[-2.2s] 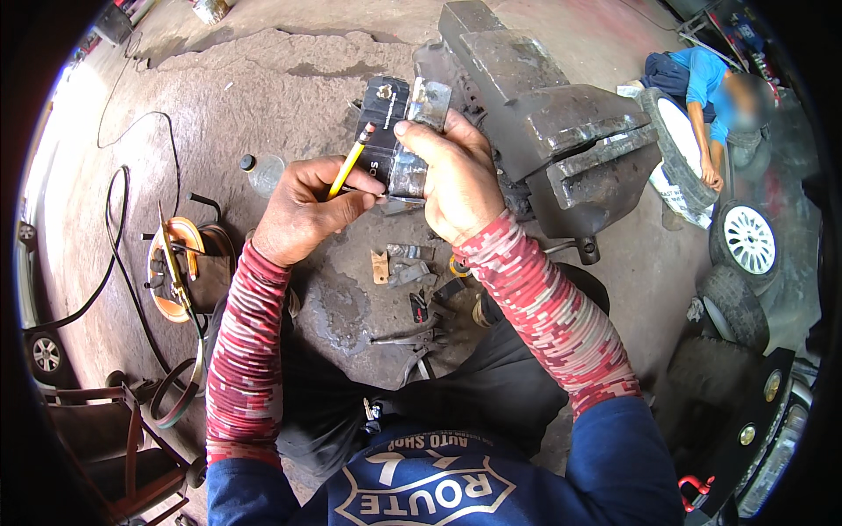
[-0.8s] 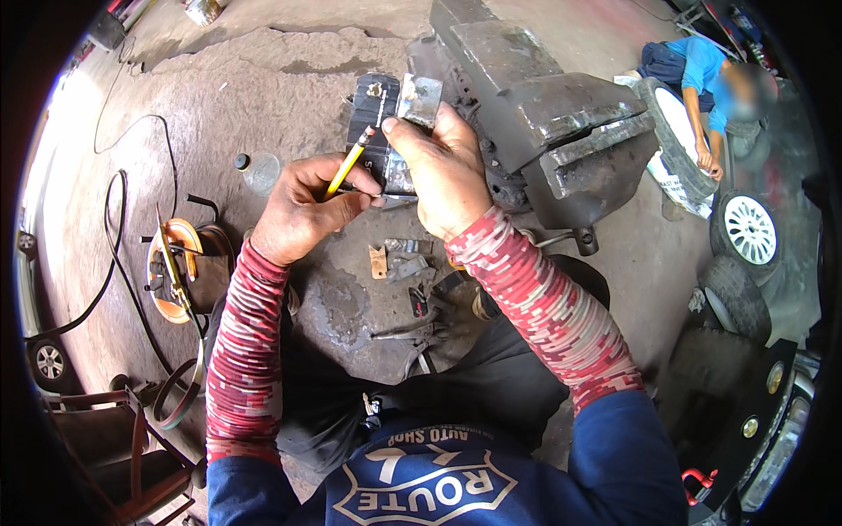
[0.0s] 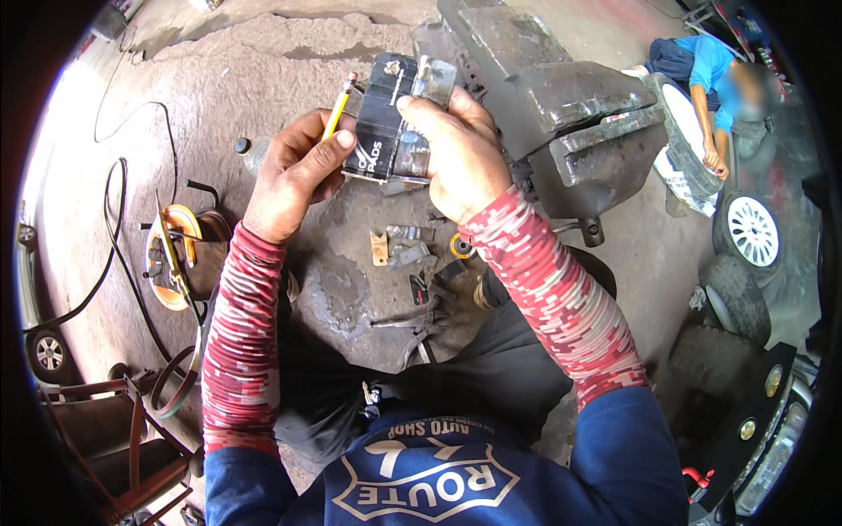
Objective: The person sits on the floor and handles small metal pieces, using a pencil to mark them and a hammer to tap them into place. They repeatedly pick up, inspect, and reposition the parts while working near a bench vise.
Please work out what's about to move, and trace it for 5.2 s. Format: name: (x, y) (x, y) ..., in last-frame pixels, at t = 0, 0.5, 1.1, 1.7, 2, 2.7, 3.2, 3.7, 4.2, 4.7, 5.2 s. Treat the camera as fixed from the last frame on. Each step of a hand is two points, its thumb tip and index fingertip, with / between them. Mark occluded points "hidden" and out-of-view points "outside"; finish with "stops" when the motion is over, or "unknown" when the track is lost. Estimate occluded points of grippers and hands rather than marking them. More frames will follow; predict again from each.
yellow pencil: (337, 110) (291, 99) (297, 113) (347, 220) (385, 248) (403, 226) (408, 234) stops
black printed cardboard template: (379, 118) (328, 99) (332, 100) (361, 232) (400, 253) (399, 224) stops
bent shiny metal bracket: (424, 118) (414, 121) (362, 143) (446, 206) (451, 222) (481, 239) (439, 277) (545, 229) (667, 169) (646, 135) (645, 127)
steel hammer with dark handle: hidden hidden hidden hidden hidden hidden hidden (429, 317) (427, 259) (386, 317) (384, 327)
left hand: (349, 132)/(355, 135) (314, 118)/(320, 127) (304, 136)/(314, 134) (350, 238)/(344, 238) (391, 261)/(385, 263) (398, 238)/(393, 229) (444, 313)/(427, 312) (452, 311)/(449, 308) (439, 232)/(434, 237) (404, 304)/(397, 281) (398, 320)/(399, 304)
right hand: (405, 101)/(403, 90) (406, 106)/(395, 101) (368, 164)/(364, 149) (437, 205)/(429, 180) (456, 217)/(443, 195) (518, 252)/(502, 207) (470, 312)/(448, 279) (455, 293)/(444, 267) (680, 155)/(682, 139) (673, 106)/(676, 110) (667, 95)/(668, 100)

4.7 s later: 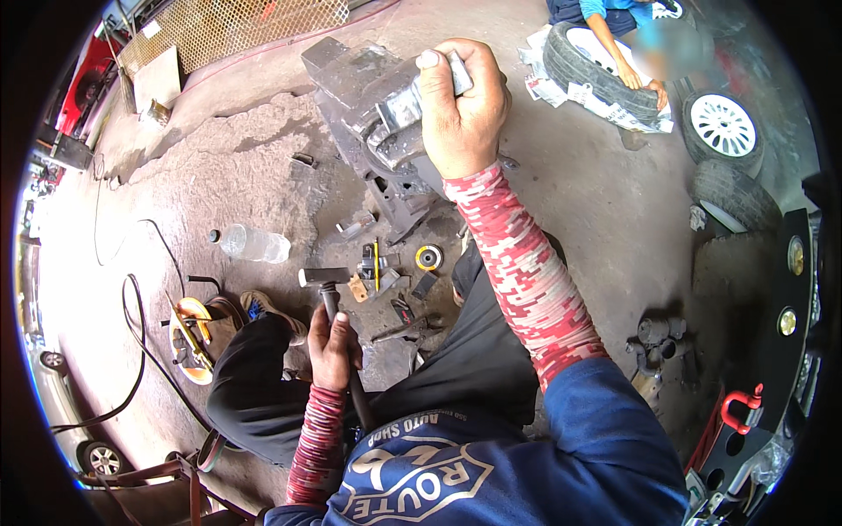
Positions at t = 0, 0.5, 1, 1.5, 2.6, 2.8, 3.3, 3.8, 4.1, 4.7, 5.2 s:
bent shiny metal bracket: (421, 95) (415, 89) (420, 134) (416, 144) (423, 131) (434, 150) (438, 158) (413, 178) (403, 168) (396, 165) (391, 160)
steel hammer with dark handle: (337, 329) (343, 339) (328, 260) (343, 197) (346, 237) (336, 301) (316, 324) (307, 319) (304, 321) (366, 215) (353, 212)
left hand: (343, 314)/(342, 300) (350, 330)/(354, 319) (343, 274)/(334, 242) (342, 216)/(332, 182) (351, 259)/(343, 242) (342, 316)/(344, 316) (327, 340)/(327, 328) (319, 338)/(316, 330) (317, 343)/(320, 332) (364, 249)/(360, 224) (359, 244)/(352, 242)
right hand: (428, 55)/(438, 55) (413, 52)/(424, 54) (455, 110)/(450, 113) (448, 123)/(452, 119) (435, 134)/(443, 132) (425, 152)/(446, 145) (433, 178)/(450, 151) (430, 184)/(414, 180) (418, 172)/(414, 174) (403, 165)/(401, 166) (367, 164)/(384, 155)

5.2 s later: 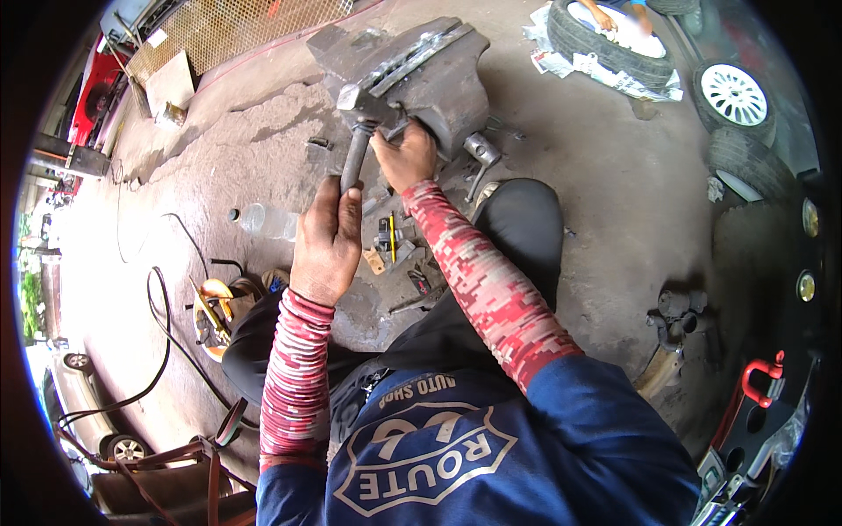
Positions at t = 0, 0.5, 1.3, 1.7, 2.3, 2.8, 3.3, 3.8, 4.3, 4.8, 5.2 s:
steel hammer with dark handle: (351, 166) (287, 139) (300, 110) (317, 123) (308, 126) (329, 141) (337, 135) (335, 146) (329, 120) (320, 129) (309, 112)
left hand: (357, 193)/(353, 195) (314, 171)/(313, 165) (298, 138)/(295, 147) (326, 145)/(303, 150) (314, 153)/(307, 155) (328, 160)/(312, 159) (332, 168)/(320, 162) (334, 170)/(321, 172) (324, 153)/(313, 155) (317, 151)/(302, 159) (313, 144)/(300, 154)
right hand: (369, 131)/(385, 123) (381, 125)/(393, 126) (380, 125)/(391, 126) (376, 127)/(390, 128) (381, 133)/(392, 129) (380, 129)/(392, 128) (381, 127)/(393, 131) (373, 135)/(402, 121) (369, 135)/(400, 121) (381, 134)/(407, 119) (377, 135)/(407, 118)

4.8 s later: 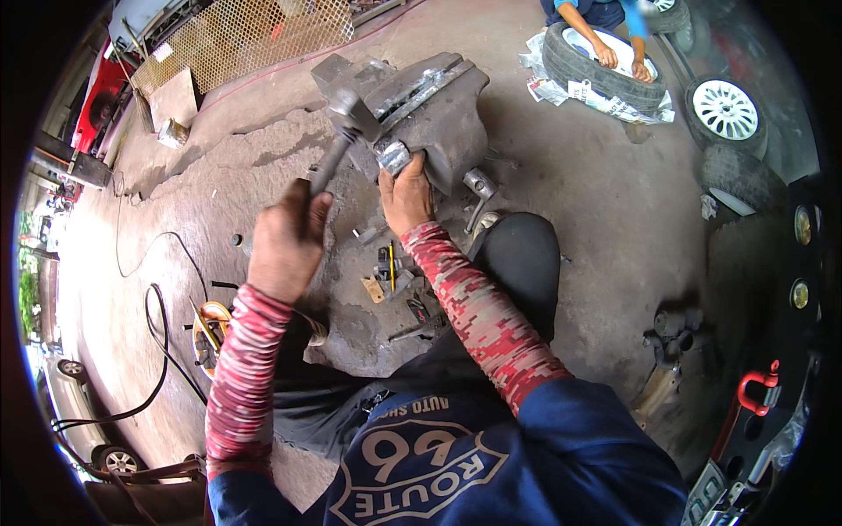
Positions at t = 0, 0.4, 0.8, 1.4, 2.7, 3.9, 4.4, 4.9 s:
bent shiny metal bracket: (393, 159) (396, 159) (394, 161) (392, 162) (383, 220) (351, 235) stops
steel hammer with dark handle: (329, 166) (320, 150) (240, 129) (333, 160) (319, 270) (345, 323) (345, 325) (350, 314)
left hand: (326, 187)/(310, 193) (324, 182)/(310, 190) (268, 166)/(277, 161) (333, 186)/(314, 181) (330, 272)/(329, 282) (335, 337)/(339, 329) (340, 329)/(345, 326) (348, 324)/(351, 320)
right hand: (384, 168)/(409, 153) (380, 168)/(409, 151) (379, 170)/(410, 146) (377, 175)/(406, 153) (372, 201)/(369, 235) (337, 244)/(348, 251) (343, 234)/(352, 243) (341, 244)/(351, 249)

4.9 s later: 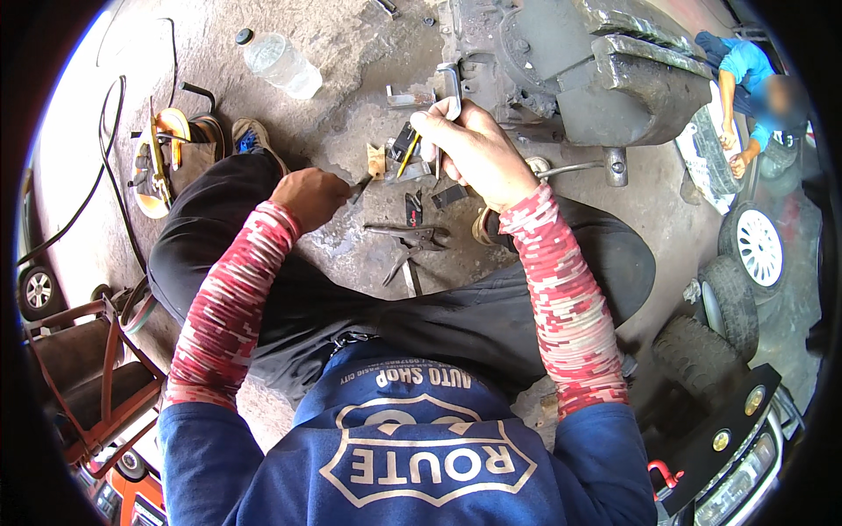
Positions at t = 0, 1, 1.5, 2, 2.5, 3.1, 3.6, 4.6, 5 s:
bent shiny metal bracket: (449, 114) (470, 100) (448, 117) (397, 191) (383, 222) (378, 223) (377, 215) (442, 119) (416, 156)
steel hammer with dark handle: (349, 192) (384, 220) (380, 205) (373, 219) (371, 136) (406, 76) (463, 66) (442, 76) (442, 76)
left hand: (342, 205)/(346, 199) (389, 278)/(388, 263) (386, 232)/(384, 226) (370, 233)/(382, 223) (373, 138)/(376, 130) (409, 73)/(410, 66) (459, 77)/(455, 64) (320, 142)/(321, 108) (391, 169)/(410, 130)
right hand: (422, 114)/(427, 128) (444, 93)/(440, 110) (423, 125)/(434, 139) (421, 206)/(432, 190) (425, 225)/(421, 217) (417, 227)/(414, 224) (415, 217)/(412, 214) (442, 145)/(467, 134) (432, 182)/(450, 161)

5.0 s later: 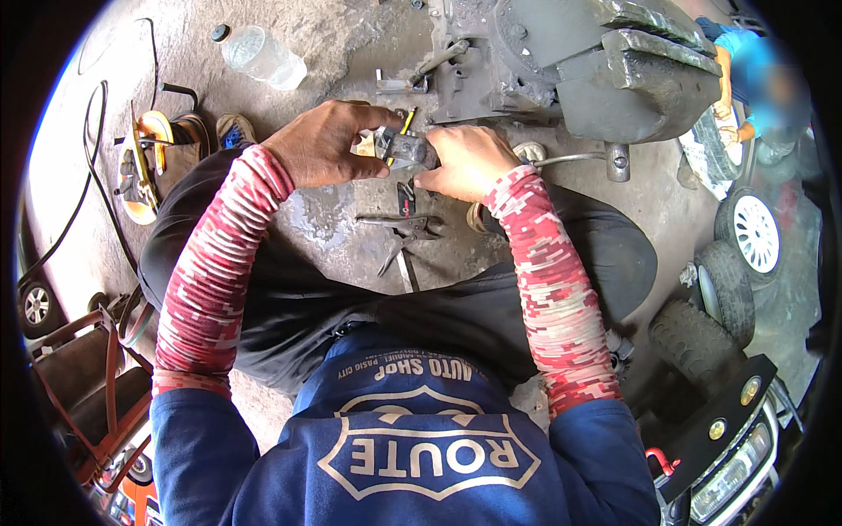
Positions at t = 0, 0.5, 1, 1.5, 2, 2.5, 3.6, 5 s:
yellow pencil: (404, 130) (404, 130) (404, 130) (404, 130) (404, 130) (399, 137) outside (223, 83)
bent shiny metal bracket: (407, 150) (410, 146) (425, 143) (435, 142) (443, 141) hidden (425, 49) (431, 71)
left hand: (380, 166)/(399, 123) (370, 152)/(368, 116) (332, 160)/(329, 124) (313, 163)/(310, 134) (301, 175)/(298, 145) (284, 178)/(281, 146) (287, 33)/(296, 38) (260, 3)/(326, 29)
right hand: (424, 177)/(443, 153) (421, 168)/(437, 147) (429, 203)/(439, 221) (422, 181)/(433, 195) (429, 150)/(423, 156) (406, 150)/(414, 154) (413, 57)/(419, 98) (431, 30)/(396, 56)

